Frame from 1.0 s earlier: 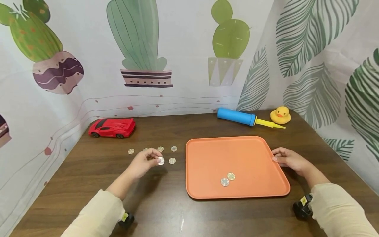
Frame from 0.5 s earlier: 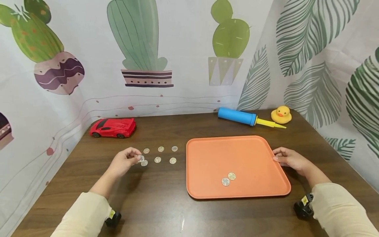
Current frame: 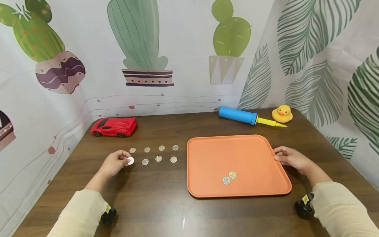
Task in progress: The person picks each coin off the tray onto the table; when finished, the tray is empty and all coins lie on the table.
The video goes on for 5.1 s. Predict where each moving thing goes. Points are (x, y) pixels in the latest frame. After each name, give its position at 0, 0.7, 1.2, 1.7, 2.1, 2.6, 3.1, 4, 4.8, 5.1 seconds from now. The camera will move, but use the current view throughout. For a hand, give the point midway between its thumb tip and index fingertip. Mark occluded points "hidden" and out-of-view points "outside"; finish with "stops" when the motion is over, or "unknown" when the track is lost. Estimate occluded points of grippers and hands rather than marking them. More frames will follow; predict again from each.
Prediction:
left hand: (129, 159) (128, 163) (129, 162) (128, 161) (134, 155) (152, 157) (170, 158) (205, 166) (227, 171) (230, 172)

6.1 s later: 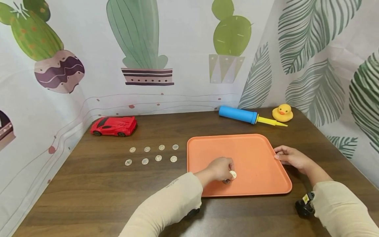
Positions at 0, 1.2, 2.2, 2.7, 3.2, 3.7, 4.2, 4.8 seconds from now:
gold coin: (233, 174) (205, 167) (174, 174) stops
left hand: (233, 176) (206, 166) (174, 173) (173, 176) (173, 175) (178, 168) (192, 168) (214, 170)

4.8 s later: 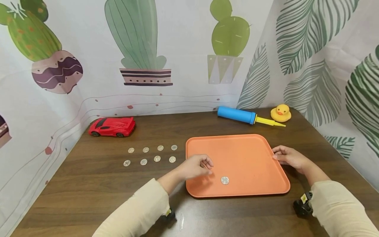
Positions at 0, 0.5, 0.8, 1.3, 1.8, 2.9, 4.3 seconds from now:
silver coin: (224, 180) (224, 180) (226, 180) (225, 180) (223, 178) (195, 172) (157, 176)
left hand: (213, 171) (226, 178) (227, 180) (226, 182) (224, 179) (196, 171) (156, 175)

